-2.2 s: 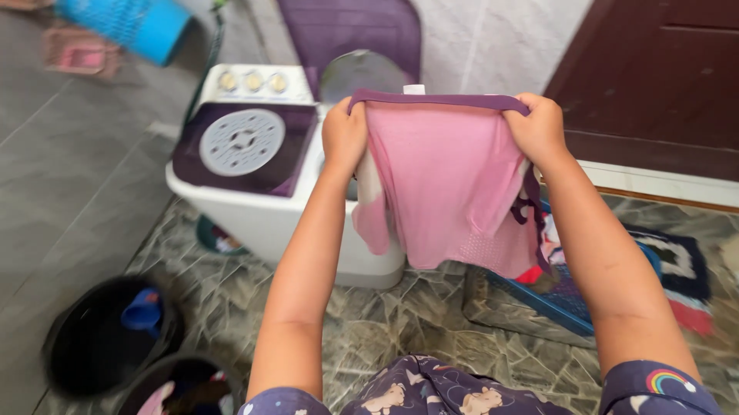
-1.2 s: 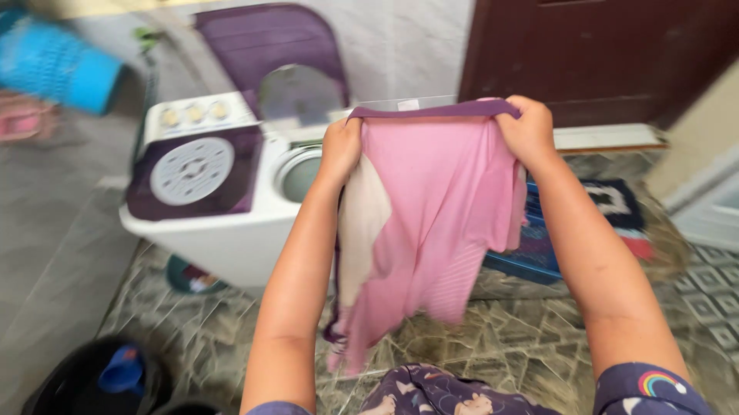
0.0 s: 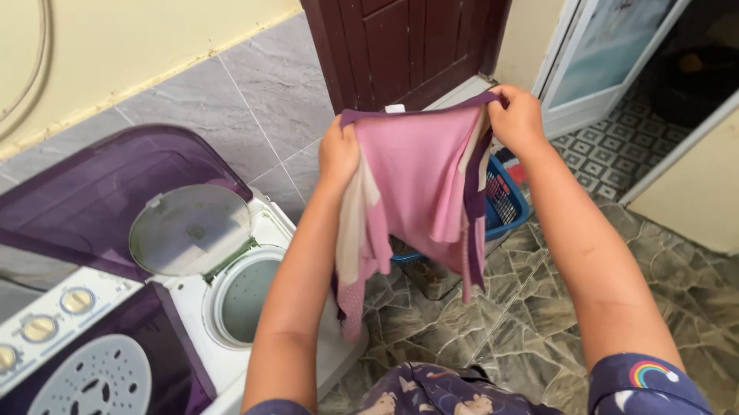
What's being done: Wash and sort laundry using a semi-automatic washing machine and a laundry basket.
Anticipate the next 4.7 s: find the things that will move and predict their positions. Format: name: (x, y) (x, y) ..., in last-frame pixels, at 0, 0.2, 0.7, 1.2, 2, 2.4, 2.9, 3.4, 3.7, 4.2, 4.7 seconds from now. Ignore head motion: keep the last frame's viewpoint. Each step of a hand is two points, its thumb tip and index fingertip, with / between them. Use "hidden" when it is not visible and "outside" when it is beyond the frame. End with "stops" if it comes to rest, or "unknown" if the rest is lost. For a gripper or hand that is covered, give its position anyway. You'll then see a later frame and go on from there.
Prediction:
pink shirt with purple trim: (416, 190) (407, 208) (429, 162) (451, 145) (430, 155) (420, 188) (410, 203) (406, 203) (407, 203) (412, 194) (403, 218)
left hand: (347, 119)/(352, 111) (367, 118)/(372, 109) (421, 89)/(428, 79) (450, 91)/(453, 76) (401, 130)/(404, 126) (397, 163)/(398, 161) (395, 180)/(394, 177) (402, 206)/(393, 195) (404, 207)/(397, 198) (406, 203)/(400, 192) (376, 175)/(366, 157)
right hand: (492, 96)/(490, 91) (472, 106)/(459, 99) (441, 90)/(432, 86) (451, 91)/(447, 77) (433, 107)/(429, 104) (428, 160)/(423, 155) (408, 192)/(408, 181) (406, 223)/(402, 206) (408, 223)/(404, 207) (414, 226)/(412, 212) (404, 184)/(393, 163)

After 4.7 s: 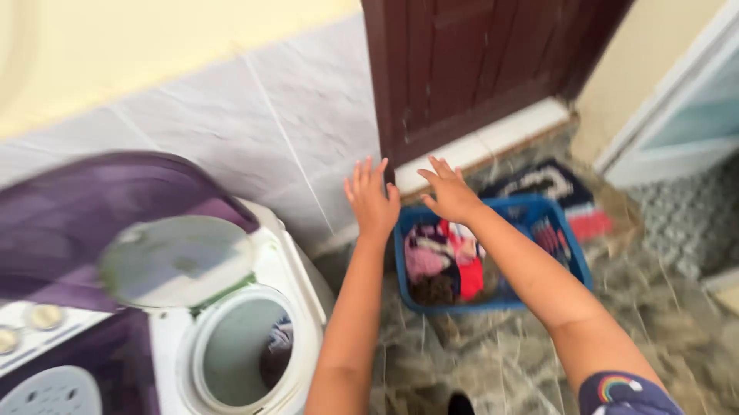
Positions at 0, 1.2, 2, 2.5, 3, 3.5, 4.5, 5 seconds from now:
navy and white striped garment: (281, 337) (281, 337) (273, 297) (294, 308) (276, 308) (271, 315) (32, 369) (91, 371)
left hand: (391, 185)/(386, 160) (138, 271)/(124, 246) (156, 281)/(148, 258) (156, 281)/(152, 260) (156, 280)/(154, 261) (154, 293)/(150, 272) (93, 304)/(78, 268) (200, 319)/(193, 292)
right hand: (422, 200)/(418, 171) (221, 278)/(205, 262) (274, 277)/(275, 251) (287, 293)/(283, 280) (264, 289)/(266, 280) (255, 288)/(259, 283) (87, 244)/(75, 237) outside

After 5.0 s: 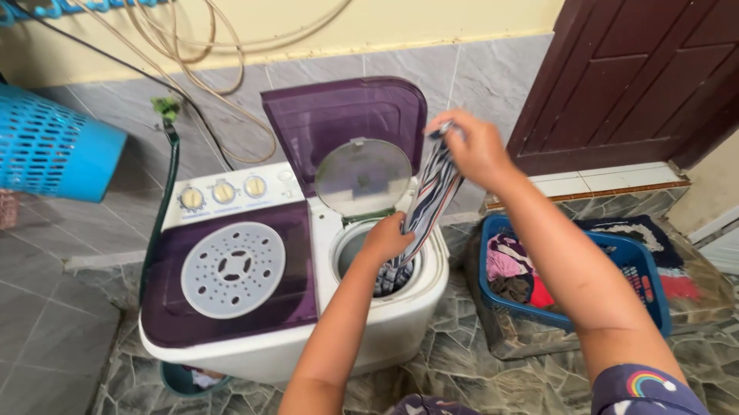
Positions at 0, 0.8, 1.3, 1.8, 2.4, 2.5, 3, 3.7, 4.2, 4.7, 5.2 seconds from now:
navy and white striped garment: (425, 213) (536, 199) (525, 231) (563, 189) (588, 199) (598, 189) (653, 209) (644, 234) (706, 245) outside outside
left hand: (412, 233)/(402, 219) (446, 181)/(445, 177) (555, 150)/(559, 149) (507, 177)/(496, 172) (546, 157)/(534, 147) (569, 147)/(559, 134) (727, 151)/(736, 132) (679, 175)/(701, 161) (714, 240)/(720, 201) outside outside
right hand: (445, 131)/(430, 128) (640, 106)/(625, 100) (533, 203)/(533, 174) (620, 157)/(618, 142) (696, 182)/(690, 164) (696, 200)/(689, 178) (726, 143)/(675, 152) outside outside outside outside

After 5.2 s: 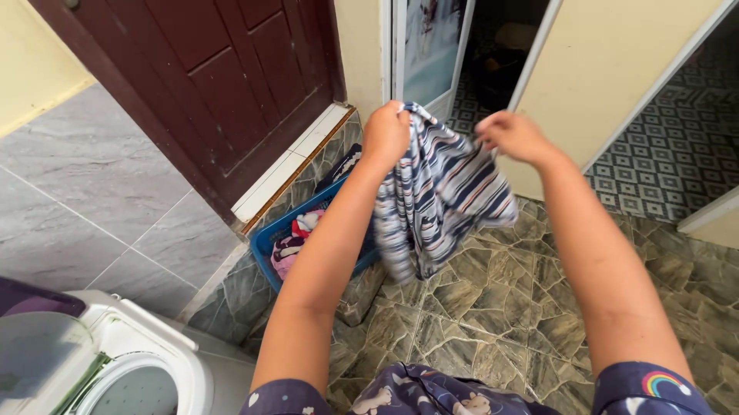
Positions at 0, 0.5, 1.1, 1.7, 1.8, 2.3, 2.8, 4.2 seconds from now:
navy and white striped garment: (433, 196) (413, 223) (336, 221) (293, 202) (283, 194) (274, 186) (291, 217) (298, 242)
left hand: (405, 108)/(402, 111) (396, 125)/(392, 117) (269, 170)/(271, 161) (201, 168)/(200, 157) (203, 151)/(201, 141) (216, 143)/(211, 133) (243, 181)/(236, 174) (288, 247)/(273, 237)
right hand: (484, 128)/(481, 127) (412, 163)/(415, 156) (336, 133)/(340, 117) (283, 108)/(278, 94) (273, 101)/(265, 87) (265, 128)/(256, 114) (278, 185)/(278, 180) (298, 251)/(292, 241)

